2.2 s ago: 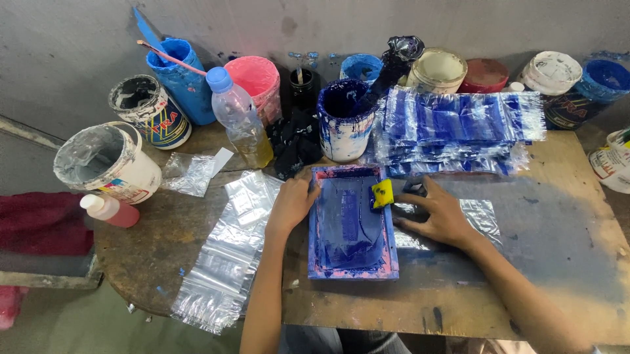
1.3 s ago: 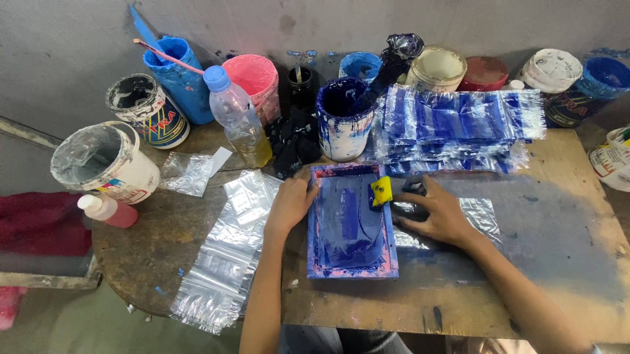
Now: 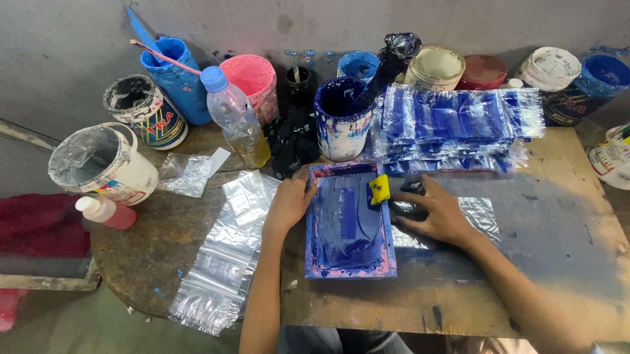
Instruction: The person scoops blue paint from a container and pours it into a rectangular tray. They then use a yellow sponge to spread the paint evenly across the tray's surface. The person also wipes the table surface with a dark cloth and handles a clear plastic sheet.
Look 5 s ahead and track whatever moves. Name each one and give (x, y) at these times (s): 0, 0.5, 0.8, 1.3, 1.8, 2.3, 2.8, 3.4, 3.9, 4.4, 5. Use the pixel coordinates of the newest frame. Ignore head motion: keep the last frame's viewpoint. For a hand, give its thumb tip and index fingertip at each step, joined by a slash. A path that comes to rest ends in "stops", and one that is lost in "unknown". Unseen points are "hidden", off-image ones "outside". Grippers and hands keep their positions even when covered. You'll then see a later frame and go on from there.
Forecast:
blue rectangular screen-printing frame (tray): (349, 220) (348, 220) (341, 218) (303, 217) (298, 216) (303, 219) (304, 219) (315, 223) (379, 224) (384, 226) (384, 226)
yellow sponge squeegee: (379, 190) (379, 190) (372, 187) (331, 181) (326, 178) (333, 183) (333, 183) (349, 188) (406, 196) (410, 199) (410, 200)
left hand: (316, 185)/(311, 183) (315, 185)/(310, 179) (309, 182)/(302, 172) (268, 180)/(265, 173) (258, 183)/(255, 178) (265, 183)/(260, 175) (266, 183)/(262, 176) (282, 182)/(277, 171) (341, 182)/(333, 174) (345, 181)/(337, 178) (346, 185)/(339, 181)
right hand: (399, 221)/(394, 199) (400, 221)/(394, 200) (399, 223)/(393, 200) (405, 218)/(398, 197) (389, 235)/(380, 212) (385, 236)/(376, 217) (382, 238)/(371, 216) (416, 192)/(426, 187) (420, 192)/(410, 198) (421, 187)/(419, 211) (421, 187)/(416, 209)

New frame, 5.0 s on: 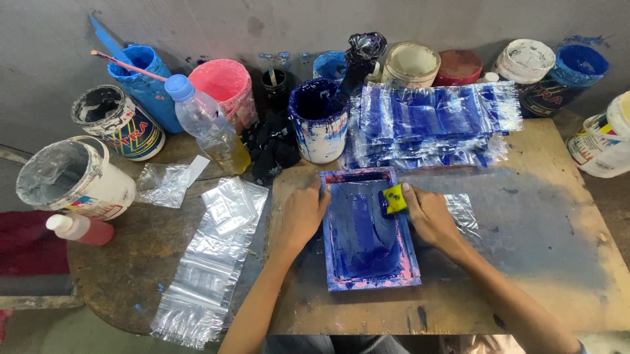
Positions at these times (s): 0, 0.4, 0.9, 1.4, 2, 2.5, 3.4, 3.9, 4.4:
yellow sponge squeegee: (394, 200) (394, 200) (394, 201) (394, 200) (377, 184) (366, 184) (369, 233) (353, 252) (365, 184)
left hand: (327, 188)/(321, 184) (327, 189)/(321, 183) (327, 187)/(319, 180) (332, 185)/(317, 187) (318, 178)/(320, 169) (323, 186)/(326, 176) (326, 189)/(324, 177) (324, 191)/(322, 171) (324, 188)/(325, 175)
right hand: (402, 187)/(400, 208) (401, 187)/(400, 207) (402, 187)/(399, 200) (394, 194)/(402, 180) (385, 187)/(384, 174) (376, 188)/(372, 184) (380, 241)/(374, 235) (354, 265)/(355, 253) (367, 187)/(368, 179)

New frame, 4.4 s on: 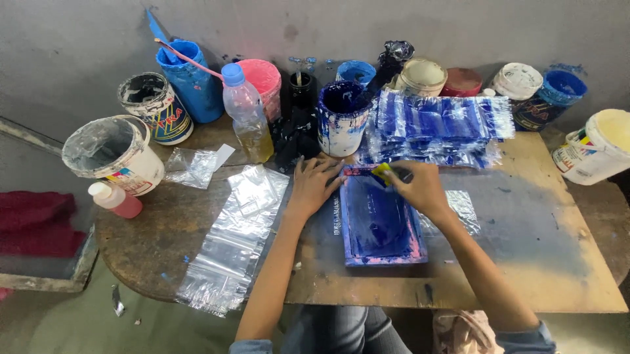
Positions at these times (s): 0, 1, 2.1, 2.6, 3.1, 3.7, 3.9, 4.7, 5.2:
yellow sponge squeegee: (382, 173) (365, 212) (374, 188) (379, 235) (404, 178) stops
left hand: (344, 177)/(344, 167) (344, 176)/(342, 168) (344, 176)/(343, 167) (343, 177)/(341, 167) (340, 170)/(339, 160) (334, 191)/(332, 187) stops
right hand: (384, 176)/(385, 170) (379, 212)/(370, 210) (385, 193)/(379, 191) (397, 242)/(383, 236) (408, 176)/(411, 163) (405, 177)/(409, 157) (407, 186)/(406, 162) (403, 198)/(405, 171) (401, 197)/(406, 170)

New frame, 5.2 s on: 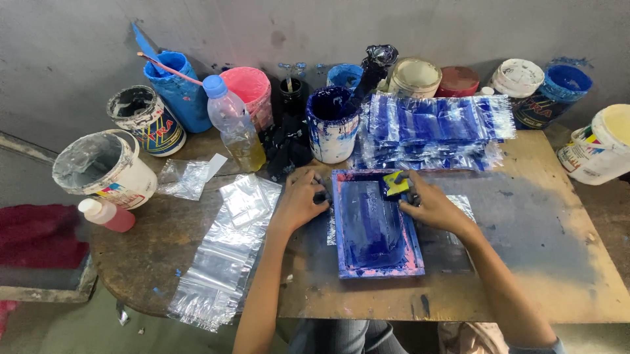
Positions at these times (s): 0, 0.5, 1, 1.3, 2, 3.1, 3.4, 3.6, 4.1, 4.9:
blue rectangular screen-printing frame (tray): (376, 223) (376, 220) (378, 219) (382, 221) (433, 207) (393, 225) (401, 225) (420, 205) (446, 175) (407, 223)
yellow sponge squeegee: (395, 184) (396, 183) (398, 183) (400, 184) (449, 160) (410, 183) (414, 182) (440, 165) (479, 149) (424, 180)
left hand: (331, 200)/(324, 194) (333, 201)/(323, 190) (337, 201)/(323, 190) (335, 202)/(325, 198) (330, 206)/(326, 172) (323, 205)/(319, 182) (322, 204)/(319, 183) (320, 196)/(315, 176) (475, 303)/(455, 251) (496, 319)/(495, 277)
right hand: (397, 205)/(402, 177) (400, 204)/(400, 178) (399, 204)/(404, 176) (405, 203)/(404, 178) (457, 181)/(453, 159) (412, 207)/(416, 179) (419, 201)/(423, 172) (445, 190)/(442, 160) (478, 166)/(482, 148) (429, 199)/(427, 178)

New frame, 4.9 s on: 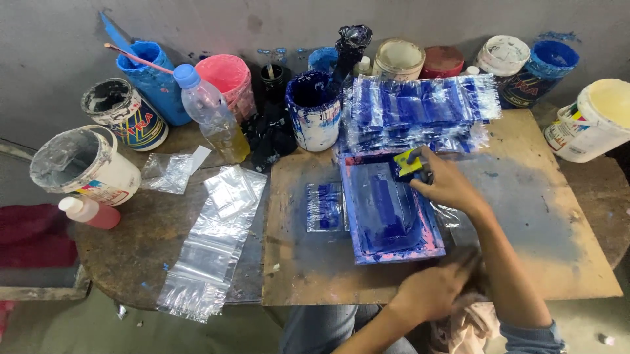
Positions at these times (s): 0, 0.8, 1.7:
left hand: (478, 297)/(478, 256) (377, 267)/(331, 223) (352, 200)/(339, 164)
right hand: (412, 183)/(411, 161) (408, 186)/(408, 167) (403, 169)/(411, 154)

